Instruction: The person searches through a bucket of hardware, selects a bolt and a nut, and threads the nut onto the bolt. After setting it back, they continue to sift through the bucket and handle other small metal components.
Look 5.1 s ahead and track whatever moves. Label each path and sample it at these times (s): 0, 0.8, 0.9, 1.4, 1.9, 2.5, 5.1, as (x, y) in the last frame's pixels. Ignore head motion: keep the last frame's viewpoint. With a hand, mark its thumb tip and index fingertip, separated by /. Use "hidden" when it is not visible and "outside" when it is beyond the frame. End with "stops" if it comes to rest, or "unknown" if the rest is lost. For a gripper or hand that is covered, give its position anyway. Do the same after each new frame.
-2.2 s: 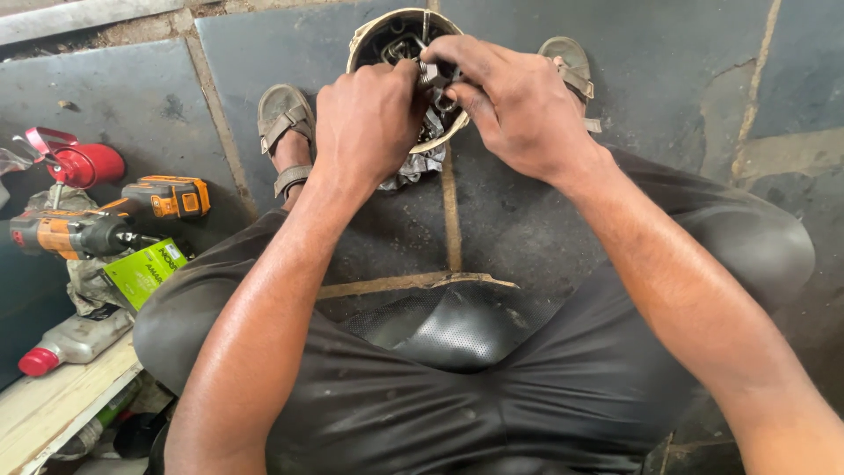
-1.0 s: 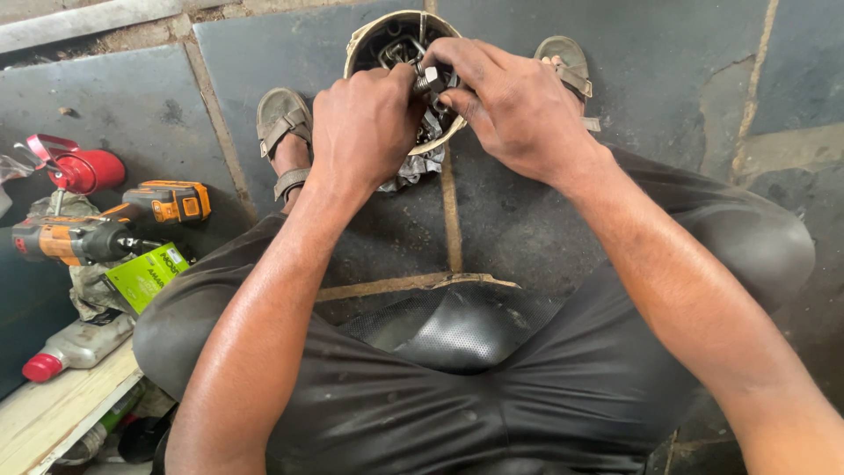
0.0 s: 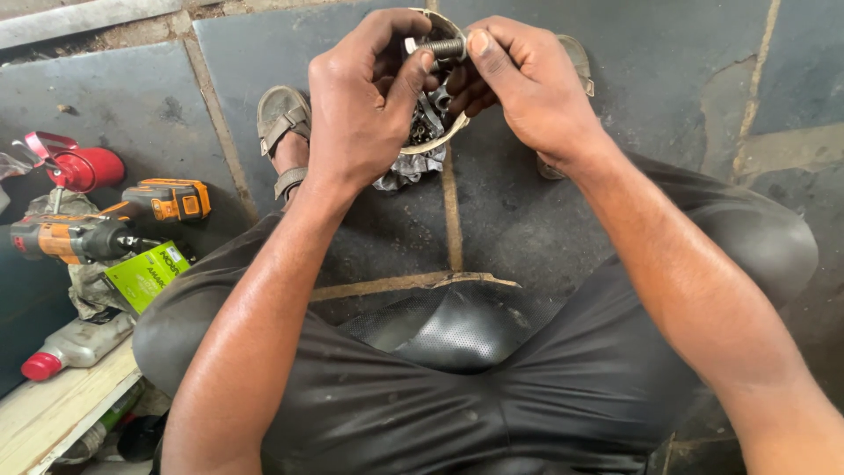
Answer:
steel hex bolt: (437, 47) (440, 53) (437, 53) (433, 51) (429, 51) (434, 65) hidden
left hand: (428, 50)/(426, 23) (429, 43)/(425, 54) (425, 40)/(423, 65) (410, 33)/(420, 63) (416, 62)/(420, 17) (431, 85)/(420, 25) (404, 114)/(409, 122)
right hand: (477, 40)/(453, 66) (476, 42)/(450, 50) (470, 47)/(448, 41) (464, 67)/(453, 24) (464, 63)/(450, 28) (466, 58)/(454, 38) (452, 98)/(449, 92)

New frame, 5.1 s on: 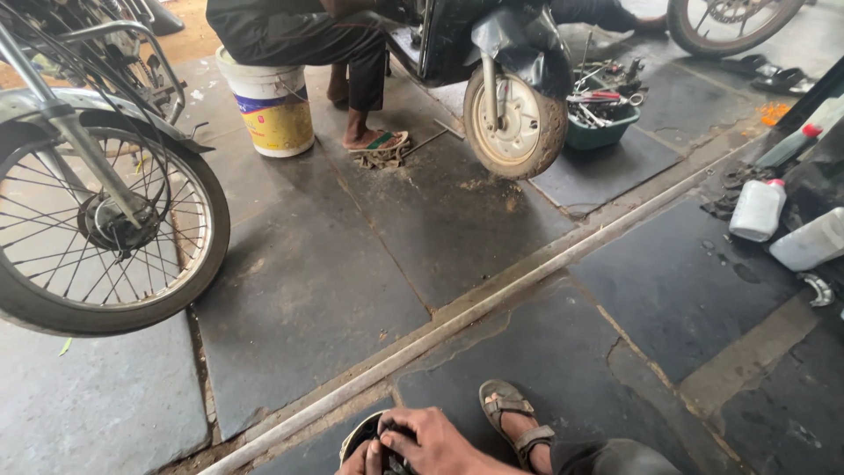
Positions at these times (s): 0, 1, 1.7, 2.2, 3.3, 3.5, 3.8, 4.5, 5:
steel hex bolt: hidden (380, 450) hidden hidden hidden hidden (389, 428) hidden hidden
left hand: (375, 442)/(382, 445) (388, 452)/(380, 443) (392, 449)/(377, 432) (393, 452)/(380, 437) (391, 453)/(383, 436) (392, 452)/(390, 437) (387, 437)/(398, 442) (380, 426)/(385, 425) (388, 423)/(386, 439)
right hand: (385, 436)/(384, 431) (399, 458)/(381, 437) (401, 461)/(381, 448) (404, 460)/(392, 449) (399, 460)/(390, 451) (400, 460)/(390, 448) (396, 438)/(403, 423) (397, 424)/(409, 423) (400, 418)/(404, 424)

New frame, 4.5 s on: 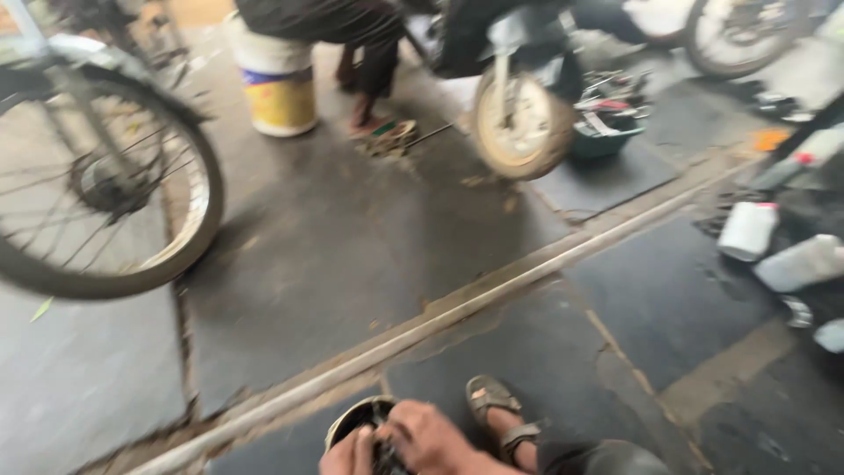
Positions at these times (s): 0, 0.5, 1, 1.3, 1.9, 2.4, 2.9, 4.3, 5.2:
steel hex bolt: hidden hidden (366, 432) (363, 436) (366, 438) (361, 414) (372, 412) (363, 417) (371, 412)
steel hex nut: hidden hidden hidden hidden hidden (378, 421) (388, 405) (380, 410) (387, 404)
left hand: (364, 429)/(368, 428) (372, 427)/(368, 443) (357, 426)/(352, 421) (354, 422)/(349, 419) (358, 422)/(350, 419) (339, 411)/(338, 423) (358, 413)/(358, 413) (339, 409)/(357, 428) (356, 414)/(356, 415)
right hand: (384, 427)/(395, 426) (386, 421)/(389, 428) (378, 442)/(376, 434) (374, 455)/(367, 431) (375, 454)/(358, 435) (383, 420)/(368, 417) (388, 412)/(375, 408) (386, 416)/(380, 404) (391, 412)/(388, 412)

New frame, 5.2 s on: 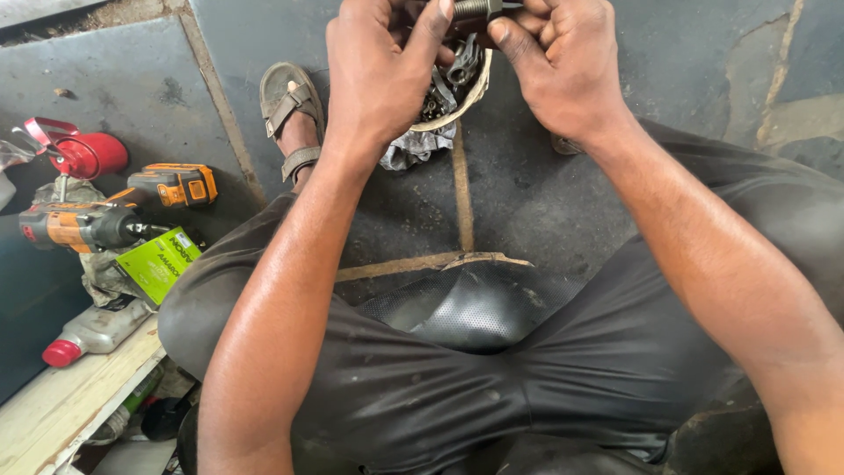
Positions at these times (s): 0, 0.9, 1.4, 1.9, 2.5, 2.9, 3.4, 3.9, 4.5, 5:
steel hex bolt: (467, 8) (464, 16) (466, 20) (452, 39) (471, 49) (465, 53) (460, 37) (459, 22) (458, 23) (468, 23)
steel hex nut: (494, 7) (496, 16) (492, 17) (473, 38) (485, 47) (484, 53) hidden hidden hidden hidden
left hand: (443, 1)/(440, 7) (450, 21)/(446, 12) (441, 4)/(446, 9) (434, 3)/(433, 21) (460, 10)/(440, 25) (448, 8)/(435, 39) outside/(422, 39) (467, 33)/(461, 12) (465, 33)/(458, 16) (447, 16)/(444, 31)
right hand: (497, 25)/(492, 23) (501, 27)/(487, 40) (495, 39)/(490, 21) (474, 54)/(479, 30) (491, 34)/(475, 57) (471, 77)/(479, 45) (508, 11)/(492, 15) (512, 5)/(491, 5) (502, 20)/(498, 17) (495, 29)/(499, 37)

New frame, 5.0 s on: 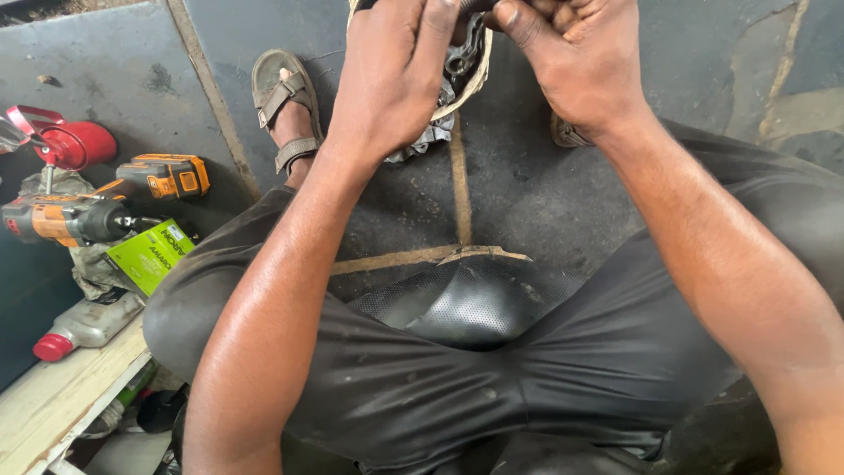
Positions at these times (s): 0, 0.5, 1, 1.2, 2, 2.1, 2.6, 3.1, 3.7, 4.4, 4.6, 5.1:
steel hex bolt: (472, 4) (456, 8) (441, 12) (438, 11) hidden hidden hidden hidden hidden (455, 11) stops
left hand: outside/(447, 13) outside/(452, 8) (463, 12)/(446, 8) (459, 11)/(442, 11) outside/(450, 15) outside/(451, 13) outside/(451, 7) (484, 33)/(468, 31) (473, 12)/(475, 21) outside/(436, 36) outside/(425, 43) outside/(428, 41)
right hand: (501, 10)/(506, 19) (496, 4)/(520, 37) (498, 12)/(507, 28) (508, 25)/(509, 39) (499, 24)/(508, 38) (496, 19)/(505, 35) (504, 17)/(496, 28) (503, 20)/(487, 25) (489, 32)/(492, 26) (501, 9)/(485, 10) (500, 4)/(497, 26) (503, 8)/(499, 26)

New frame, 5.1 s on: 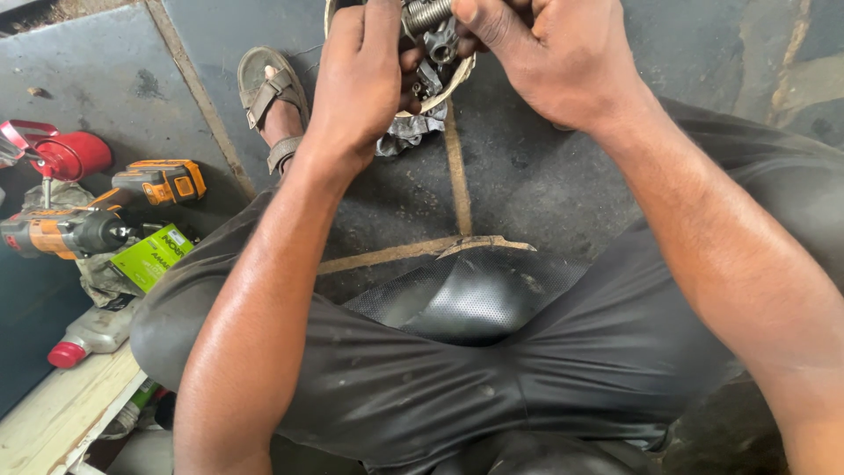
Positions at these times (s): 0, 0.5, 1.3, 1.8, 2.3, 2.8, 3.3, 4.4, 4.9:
steel hex bolt: (426, 16) (428, 13) (430, 14) (425, 15) (423, 17) (418, 18) (441, 25) (428, 25) (414, 32)
left hand: outside/(406, 46) (394, 15)/outside outside/(390, 23) outside/(387, 16) outside/(386, 22) outside/(389, 30) (400, 5)/(403, 25) (383, 7)/(377, 11) (383, 5)/(386, 42)
right hand: (473, 10)/(473, 27) (470, 27)/(476, 34) (478, 18)/(478, 41) (467, 27)/(498, 47) (470, 41)/(473, 24) (456, 54)/(476, 30) (482, 11)/(487, 62) (481, 31)/(447, 50) (447, 46)/(466, 46)

